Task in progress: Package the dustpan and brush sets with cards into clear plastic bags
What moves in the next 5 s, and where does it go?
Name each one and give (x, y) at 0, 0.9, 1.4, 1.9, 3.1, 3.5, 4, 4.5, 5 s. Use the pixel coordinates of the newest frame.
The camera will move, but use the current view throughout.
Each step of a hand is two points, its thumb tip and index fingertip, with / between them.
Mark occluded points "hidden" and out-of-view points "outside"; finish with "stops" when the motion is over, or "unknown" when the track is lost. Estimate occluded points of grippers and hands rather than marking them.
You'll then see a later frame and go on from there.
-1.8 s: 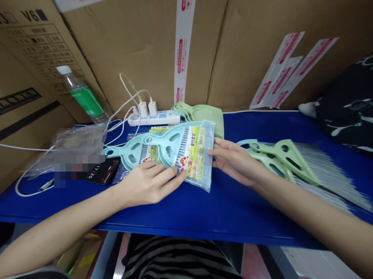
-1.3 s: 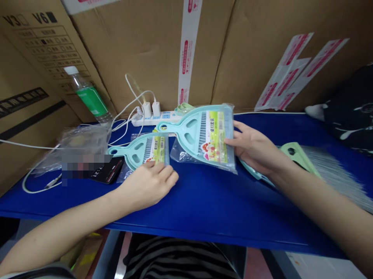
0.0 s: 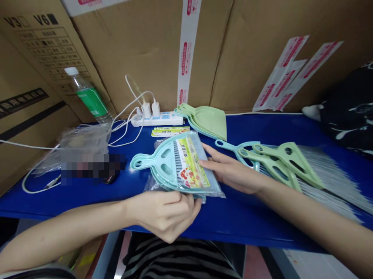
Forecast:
bagged blue dustpan and brush set: (181, 162) (243, 125) (268, 111) (263, 118) (266, 119) stops
bagged blue dustpan and brush set: (171, 184) (243, 139) (265, 125) (263, 130) hidden hidden hidden hidden (267, 135)
green dustpan: (209, 122) (209, 122) (209, 122) (209, 122) (209, 122) (212, 118) (208, 117) (205, 117) (191, 155)
green hand brush: (301, 164) (301, 164) (301, 164) (301, 164) (301, 164) (310, 168) (302, 169) (291, 168) (268, 161)
left hand: (190, 214)/(198, 204) (189, 208)/(194, 201) (187, 203)/(193, 199) (185, 197)/(189, 195) (204, 148)/(208, 146) (206, 130)/(205, 132) (202, 128)/(201, 133) (201, 130)/(199, 134) (188, 180)/(186, 179)

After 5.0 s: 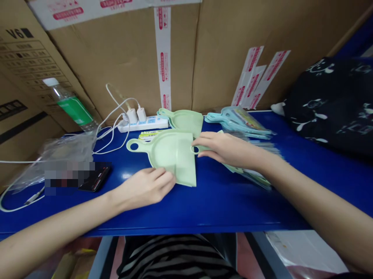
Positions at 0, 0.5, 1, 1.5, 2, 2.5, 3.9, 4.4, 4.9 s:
green dustpan: (174, 157) (173, 171) (176, 178) (176, 178) (178, 177) stops
green hand brush: (236, 157) (203, 158) (176, 170) (175, 173) (175, 173) (175, 172) (174, 174) (173, 174) (171, 175)
left hand: (169, 180)/(169, 180) (167, 195)/(178, 191) (171, 206)/(182, 201) (169, 204)/(177, 200) (166, 197)/(172, 195) (144, 162)/(145, 165) (151, 167)/(150, 169) (150, 168)/(149, 170) (147, 169)/(147, 174)
right hand: (197, 153)/(191, 151) (171, 167)/(170, 164) (143, 170)/(143, 164) (156, 170)/(151, 166) (157, 175)/(150, 169) (157, 176)/(150, 169) (159, 178)/(150, 170) (158, 179)/(148, 168) (172, 136)/(169, 142)

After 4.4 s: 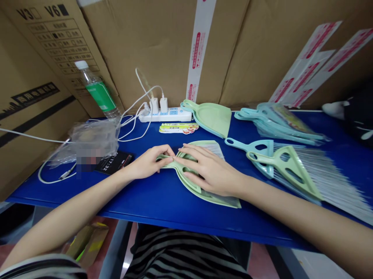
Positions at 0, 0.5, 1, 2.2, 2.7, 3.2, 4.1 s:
colorful label card: (178, 128) (178, 128) (177, 126) (208, 145) (192, 127) (180, 128) (212, 172)
colorful label card: hidden hidden hidden (216, 144) (189, 123) (173, 131) (178, 133)
right hand: (183, 173)/(172, 159) (198, 129)/(192, 135) (194, 125)/(192, 131) (217, 162)/(212, 168) (204, 133)/(192, 133) (188, 131)/(189, 135) (217, 188)/(198, 154)

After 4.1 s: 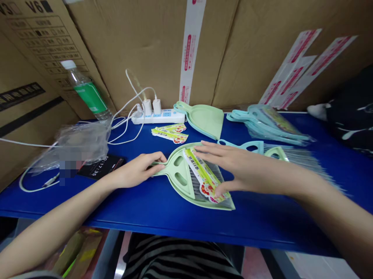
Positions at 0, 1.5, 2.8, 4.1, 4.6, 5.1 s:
green dustpan: (196, 175) (199, 181) (199, 183) (217, 174) (222, 178) (217, 180)
green hand brush: (191, 174) (194, 177) (194, 179) (212, 168) (215, 171) (211, 173)
colorful label card: (204, 175) (208, 180) (209, 181) (228, 171) (230, 174) (224, 177)
clear plastic bag: hidden (76, 144) (72, 147) (152, 163) stops
left hand: (165, 166)/(165, 169) (166, 163)/(170, 169) (114, 141)/(121, 150) (164, 173)/(161, 168) (162, 168)/(159, 169) (161, 163)/(158, 166)
right hand: (210, 192)/(190, 157) (227, 146)/(214, 146) (206, 148)/(200, 152) (224, 141)/(225, 147) (229, 144)/(230, 151) (226, 148)/(221, 154)

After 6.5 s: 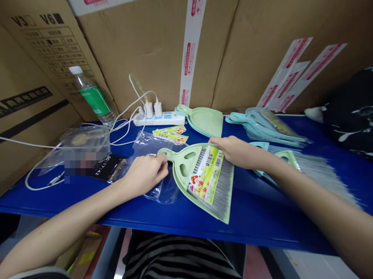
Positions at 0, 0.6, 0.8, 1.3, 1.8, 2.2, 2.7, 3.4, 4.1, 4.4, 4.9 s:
green dustpan: (202, 177) (194, 179) (193, 178) (193, 178) (192, 178) (189, 177) (183, 172) (179, 168) (175, 167) stops
green hand brush: (196, 172) (189, 173) (187, 174) (188, 173) (187, 173) (184, 172) (179, 168) (176, 165) (172, 164) stops
colorful label card: (207, 174) (198, 176) (197, 175) (198, 174) (196, 175) (193, 177) (189, 170) (189, 167) (188, 170) (186, 170) (184, 169)
clear plastic bag: (153, 165) (153, 164) (153, 164) (154, 170) (157, 174) (159, 175) (166, 172) (172, 171) (181, 176) stops
left hand: (161, 166)/(160, 170) (170, 163)/(167, 170) (165, 160)/(163, 167) (131, 151)/(139, 146) (148, 151)/(147, 144) (147, 152)/(149, 146) (141, 150)/(147, 145) (139, 148)/(144, 144) (135, 146)/(139, 142) stops
right hand: (217, 150)/(214, 154) (206, 148)/(201, 154) (205, 148)/(200, 153) (206, 146)/(202, 152) (204, 144)/(204, 150) (202, 145)/(200, 151) (198, 145)/(196, 147) (201, 153)/(191, 145) (212, 157)/(204, 153) (207, 156)/(199, 157) (197, 162)/(190, 150)

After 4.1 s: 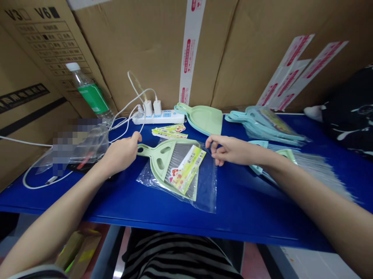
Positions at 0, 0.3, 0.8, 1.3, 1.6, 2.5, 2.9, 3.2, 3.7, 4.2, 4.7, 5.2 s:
green dustpan: (174, 166) (172, 165) (172, 165) (172, 165) (172, 165) (173, 165) (172, 165) (171, 165) (170, 165) (179, 168) (184, 162) (184, 159)
green hand brush: (171, 163) (170, 162) (169, 162) (169, 162) (169, 162) (170, 162) (169, 162) (168, 162) (168, 162) (176, 162) (183, 157) (184, 154)
colorful label card: (187, 168) (185, 168) (183, 167) (183, 168) (180, 166) (180, 165) (179, 165) (179, 165) (179, 165) (184, 169) (186, 166) (184, 164)
clear plastic bag: (180, 174) (179, 174) (179, 174) (179, 174) (179, 174) (179, 174) (179, 174) (178, 174) (180, 174) (187, 179) (189, 175) (186, 171)
left hand: (134, 144)/(138, 141) (133, 144)/(138, 140) (133, 145)/(138, 141) (133, 145)/(138, 142) (132, 146)/(137, 142) (133, 146)/(138, 143) (132, 144)/(136, 141) (135, 142)/(139, 143) (165, 172)/(165, 173) (162, 184)/(165, 194) (155, 167)/(157, 178) (152, 155)/(156, 161)
right hand: (211, 156)/(203, 151) (206, 154)/(198, 155) (196, 160)/(189, 149) (195, 172)/(192, 153) (192, 171)/(190, 151) (198, 174)/(198, 150) (200, 177)/(202, 153) (200, 170)/(205, 154) (207, 147)/(205, 146) (222, 156)/(223, 161) (210, 160)/(212, 158) (211, 174)/(219, 171)

